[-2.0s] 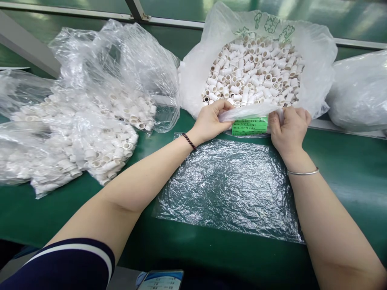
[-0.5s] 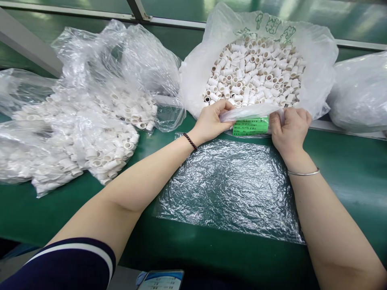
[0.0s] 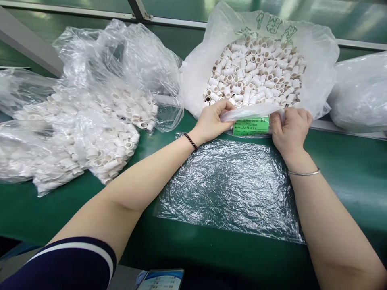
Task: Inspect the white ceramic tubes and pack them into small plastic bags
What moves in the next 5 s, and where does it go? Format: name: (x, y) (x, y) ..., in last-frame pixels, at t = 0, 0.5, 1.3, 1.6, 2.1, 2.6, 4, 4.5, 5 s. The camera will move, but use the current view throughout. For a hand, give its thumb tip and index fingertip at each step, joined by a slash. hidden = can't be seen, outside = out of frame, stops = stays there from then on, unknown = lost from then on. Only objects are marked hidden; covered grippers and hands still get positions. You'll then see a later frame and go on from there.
left hand: (232, 121)/(234, 114) (233, 122)/(234, 114) (230, 122)/(235, 114) (230, 122)/(234, 114) (230, 122)/(234, 115) (232, 119)/(233, 111) (228, 114)/(228, 105) (231, 116)/(229, 109) (237, 116)/(232, 114)

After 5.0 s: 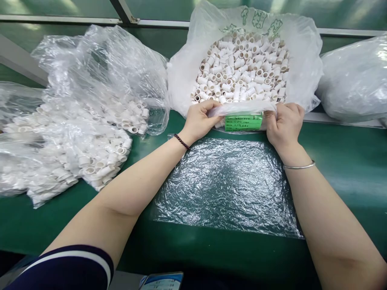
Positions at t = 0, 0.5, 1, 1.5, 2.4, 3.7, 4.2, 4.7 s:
left hand: (227, 114)/(222, 112) (227, 112)/(222, 114) (230, 120)/(227, 112) (229, 121)/(228, 108) (228, 120)/(227, 109) (226, 122)/(227, 110) (227, 125)/(229, 110) (231, 120)/(229, 115)
right hand: (266, 109)/(267, 120) (266, 109)/(267, 121) (267, 108)/(267, 120) (268, 107)/(268, 120) (267, 108)/(269, 120) (268, 108)/(268, 121) (268, 108)/(269, 122) (272, 110)/(278, 123)

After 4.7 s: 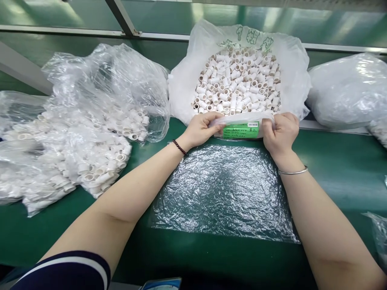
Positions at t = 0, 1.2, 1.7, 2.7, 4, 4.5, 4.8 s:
left hand: (228, 127)/(226, 122) (225, 119)/(222, 124) stops

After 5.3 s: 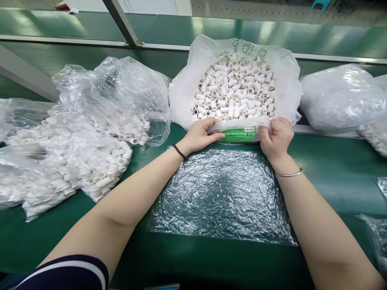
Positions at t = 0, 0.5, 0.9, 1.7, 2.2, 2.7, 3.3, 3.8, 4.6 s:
large white bag of ceramic tubes with green label: (236, 89) (235, 88) (235, 88) (234, 87) (233, 88) (230, 90) (225, 88) (236, 92) (234, 90)
left hand: (225, 135)/(219, 131) (222, 132)/(221, 128) (226, 134)/(221, 130) (225, 128)/(217, 128) (224, 126)/(218, 127) (224, 145)/(228, 143) (230, 160)/(226, 151) (228, 140)/(221, 145) (227, 109)/(222, 123)
right hand: (262, 126)/(271, 136) (257, 126)/(260, 128) (260, 123)/(265, 136) (259, 124)/(268, 136) (259, 124)/(269, 136) (264, 137)/(262, 117) (220, 111)/(221, 103) (221, 110)/(225, 105) (253, 97)/(247, 95)

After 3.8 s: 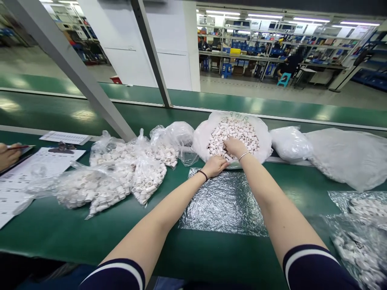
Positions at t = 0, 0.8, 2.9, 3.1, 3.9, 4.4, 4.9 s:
left hand: (229, 162)/(225, 167) (228, 145)/(225, 152) unknown
right hand: (224, 145)/(225, 142) (241, 140)/(238, 138) (207, 209)/(203, 198) (208, 209)/(203, 199) (211, 203)/(208, 195) (212, 203)/(210, 190) (216, 201)/(214, 186)

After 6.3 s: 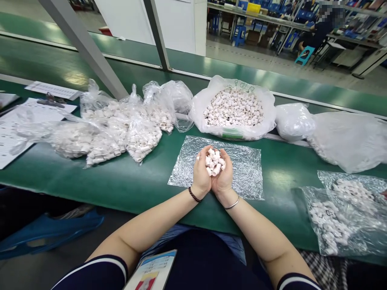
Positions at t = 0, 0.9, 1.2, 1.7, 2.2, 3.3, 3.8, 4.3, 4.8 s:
handful of white ceramic tubes: (214, 162) (211, 156) (207, 157) (206, 155) (200, 155) (201, 155) (203, 154) stops
small handful of white ceramic tubes: hidden (232, 158) (231, 159) (235, 159) (234, 158) (231, 161) (241, 158) (239, 156) (219, 154)
left hand: (203, 150)/(210, 147) (199, 147)/(210, 140) (197, 147)/(209, 141) (198, 146)/(210, 142) (192, 145)/(202, 141) (192, 144)/(202, 140) (194, 143)/(206, 140) stops
right hand: (226, 153)/(219, 151) (245, 151)/(234, 142) (245, 149)/(234, 140) (244, 149)/(238, 140) (244, 150)/(236, 139) (240, 151)/(235, 140) (250, 149)/(244, 143) (243, 148)/(240, 144) (210, 172)/(210, 171)

